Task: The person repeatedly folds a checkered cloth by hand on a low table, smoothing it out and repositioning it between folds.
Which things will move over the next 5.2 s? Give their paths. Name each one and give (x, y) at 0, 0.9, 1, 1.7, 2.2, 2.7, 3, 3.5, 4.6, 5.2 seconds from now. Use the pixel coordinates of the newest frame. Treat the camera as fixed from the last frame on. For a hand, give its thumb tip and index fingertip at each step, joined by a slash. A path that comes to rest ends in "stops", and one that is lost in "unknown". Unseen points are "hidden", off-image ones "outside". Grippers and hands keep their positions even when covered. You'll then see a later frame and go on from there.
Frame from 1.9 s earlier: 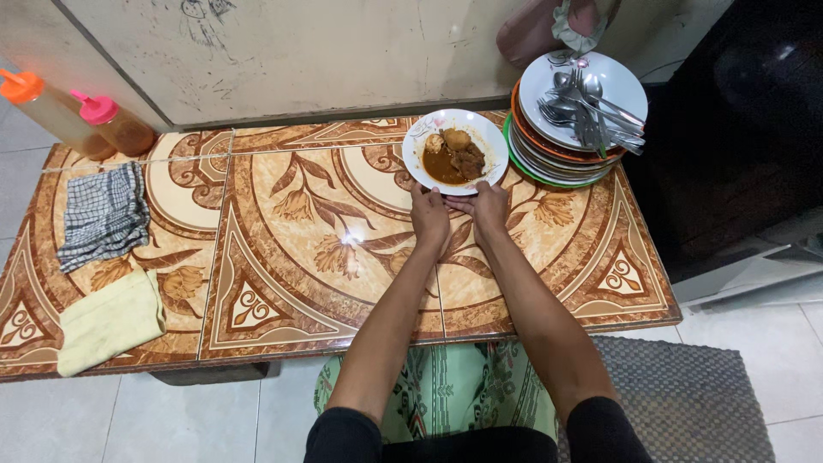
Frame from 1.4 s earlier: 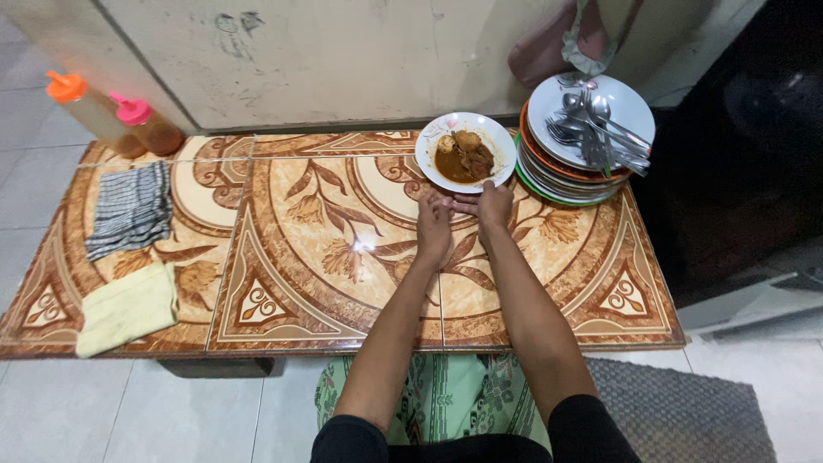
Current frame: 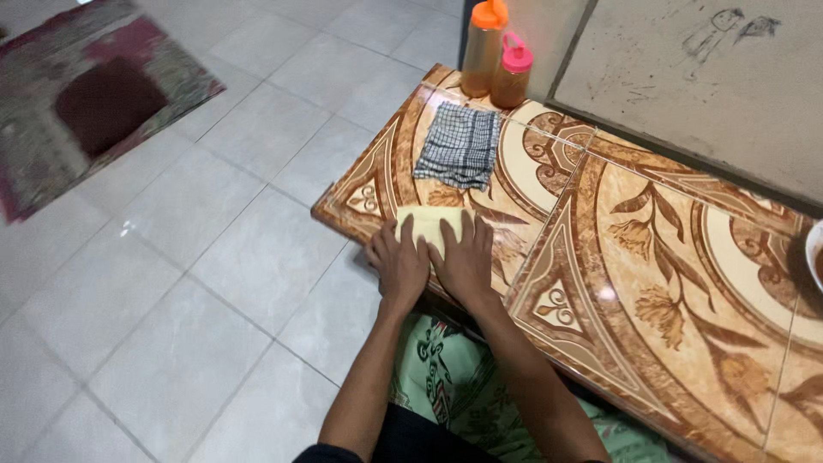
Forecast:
pale yellow cloth: (430, 228) (586, 266) (682, 296) outside outside outside hidden hidden hidden hidden
checkered cloth: (459, 147) (459, 147) (459, 147) (459, 147) (459, 147) (459, 147) (459, 147) (455, 154) (408, 173) (394, 189)
left hand: (423, 239)/(409, 216) (551, 274)/(552, 248) (621, 301)/(627, 274) outside outside (590, 264)/(593, 247) (431, 209)/(426, 195) (415, 186)/(393, 162) (380, 167)/(374, 146) (403, 181)/(400, 173)
right hand: (430, 245)/(446, 219) (576, 276)/(582, 278) (666, 315)/(666, 309) outside outside (640, 281)/(649, 268) (474, 222)/(479, 182) (423, 191)/(433, 164) (385, 184)/(379, 156) (380, 207)/(368, 181)

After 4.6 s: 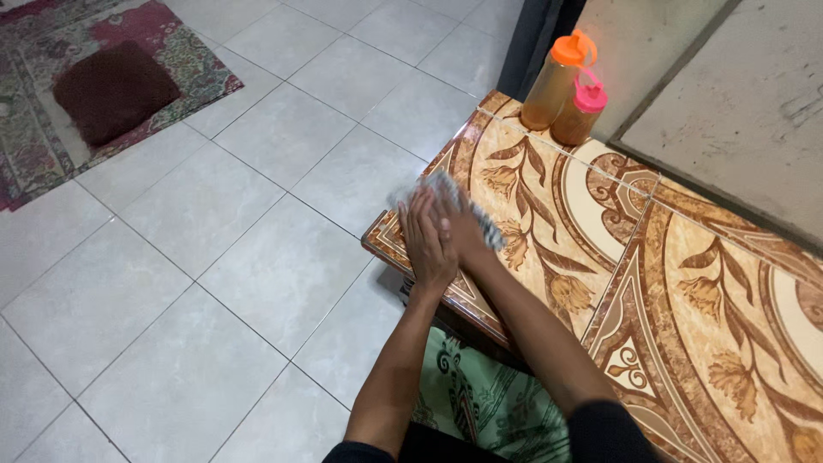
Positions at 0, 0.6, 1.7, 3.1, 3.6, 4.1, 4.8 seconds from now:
checkered cloth: (449, 212) (439, 234) (488, 224) (407, 241) (426, 229) (490, 212) (564, 260)
left hand: (443, 221)/(432, 193) (464, 236)/(459, 226) (465, 232)/(452, 215) (483, 261)/(467, 229) (474, 254)/(462, 225) (483, 245)/(466, 220) (475, 245)/(458, 221)
right hand: (428, 225)/(423, 194) (421, 250)/(411, 222) (452, 221)/(457, 194) (393, 252)/(377, 224) (396, 239)/(386, 210) (459, 214)/(457, 187) (531, 257)/(534, 225)

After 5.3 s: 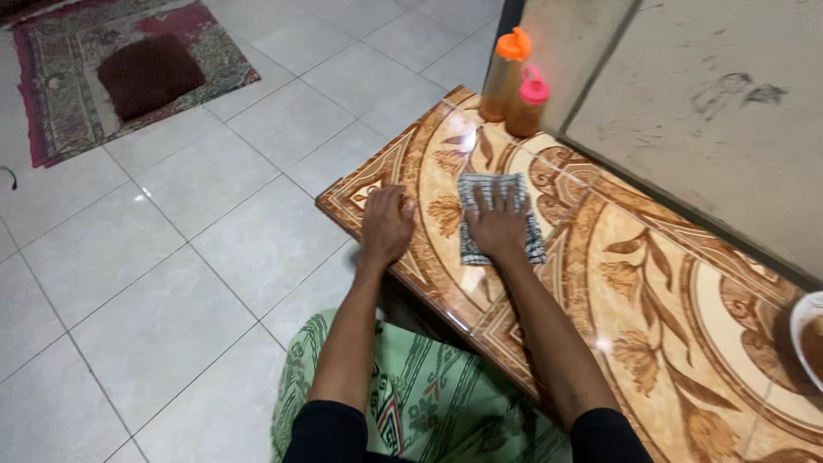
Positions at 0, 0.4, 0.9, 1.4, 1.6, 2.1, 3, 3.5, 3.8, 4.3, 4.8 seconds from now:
checkered cloth: (499, 219) (431, 258) (359, 198) (420, 182) (412, 198) (452, 135) (458, 184) (448, 161) (449, 144) (450, 131) (444, 149)
left hand: (411, 202)/(402, 187) (399, 201)/(396, 191) (339, 178)/(337, 174) (375, 185)/(373, 167) (391, 171)/(389, 156) (403, 175)/(399, 150) (405, 172)/(400, 153) (406, 176)/(400, 149) (408, 173)/(401, 152) (406, 170)/(396, 146) (402, 169)/(395, 146)
right hand: (467, 211)/(475, 186) (394, 254)/(402, 225) (330, 219)/(343, 192) (392, 171)/(414, 153) (391, 184)/(406, 165) (430, 118)/(452, 104) (429, 168)/(452, 151) (416, 149)/(436, 129) (423, 130)/(439, 113) (425, 118)/(444, 102) (419, 134)/(437, 118)

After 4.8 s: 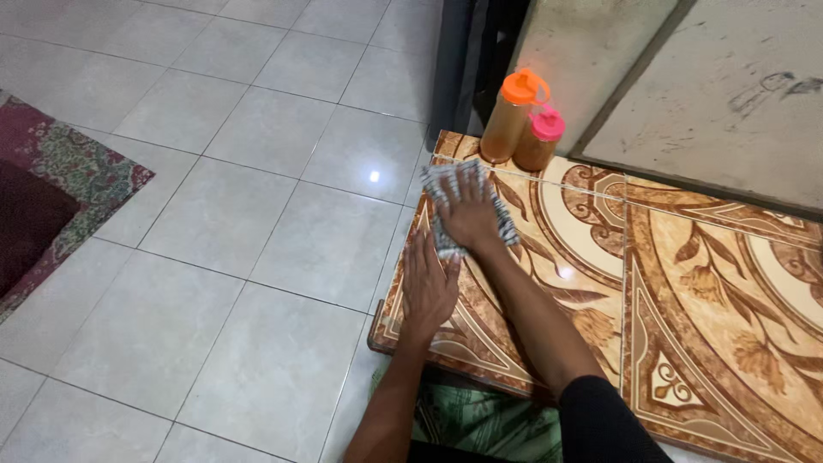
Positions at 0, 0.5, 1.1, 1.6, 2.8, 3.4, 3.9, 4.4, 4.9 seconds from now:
checkered cloth: (468, 207) (485, 299) (437, 319) (451, 346) (523, 346) (501, 307) (455, 322) (453, 343) (482, 337)
left hand: (455, 258)/(427, 231) (443, 261)/(431, 239) (357, 303)/(361, 309) (383, 312)/(374, 298) (436, 299)/(418, 274) (445, 292)/(430, 265) (406, 298)/(403, 278) (382, 298)/(381, 296) (434, 292)/(432, 278)
right hand: (437, 202)/(443, 175) (445, 301)/(446, 264) (401, 322)/(394, 287) (410, 368)/(400, 327) (488, 343)/(487, 304) (466, 299)/(471, 265) (419, 331)/(411, 289) (413, 356)/(403, 319) (445, 337)/(437, 302)

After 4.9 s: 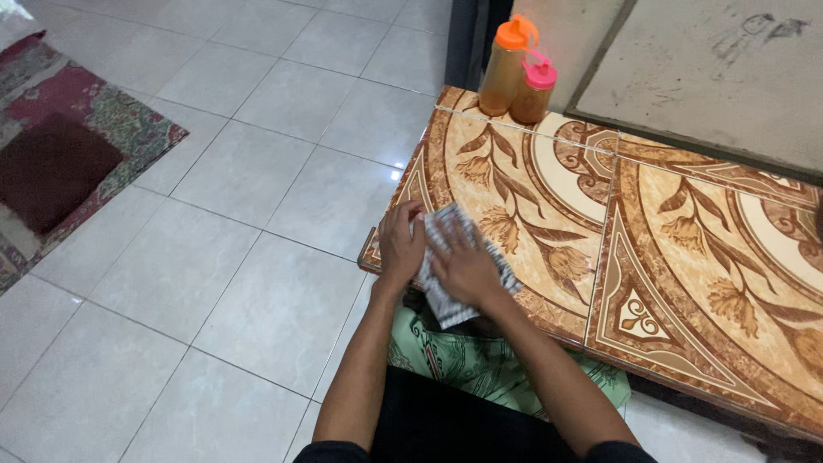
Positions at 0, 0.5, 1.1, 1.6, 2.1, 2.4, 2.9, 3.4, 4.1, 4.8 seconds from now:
checkered cloth: (463, 264) (473, 255) (463, 167) (458, 142) (461, 157) (462, 140) (459, 135) (440, 184) (428, 274) (512, 270)
left hand: (420, 216)/(419, 204) (438, 213)/(433, 192) (438, 185)/(428, 164) (440, 187)/(428, 164) (441, 184)/(427, 160) (444, 185)/(428, 161) (450, 188)/(429, 164) (423, 175)/(413, 157) (443, 229)/(442, 223) (485, 251)/(478, 236)
right hand: (429, 259)/(425, 231) (436, 246)/(440, 216) (435, 158)/(446, 134) (431, 131)/(442, 109) (433, 150)/(442, 126) (435, 132)/(447, 110) (426, 129)/(442, 103) (412, 185)/(417, 154) (393, 290)/(400, 248) (473, 270)/(484, 234)

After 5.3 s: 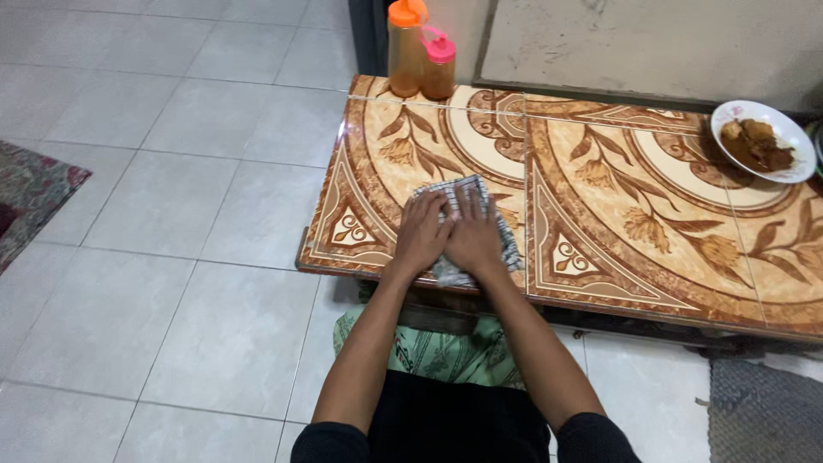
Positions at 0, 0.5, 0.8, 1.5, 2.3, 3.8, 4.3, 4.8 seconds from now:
checkered cloth: (464, 229) (464, 211) (458, 207) (466, 196) (465, 223) (443, 189) (400, 201) (371, 216)
left hand: (453, 218)/(444, 199) (447, 198)/(434, 180) (445, 197)/(433, 182) (443, 198)/(431, 184) (442, 200)/(427, 180) (447, 207)/(433, 179) (414, 193)/(415, 183) (378, 196)/(376, 193)
right hand: (439, 230)/(447, 198) (435, 202)/(445, 174) (431, 201)/(440, 171) (435, 193)/(443, 164) (432, 222)/(429, 187) (418, 196)/(427, 163) (378, 218)/(376, 179) (349, 231)/(338, 190)

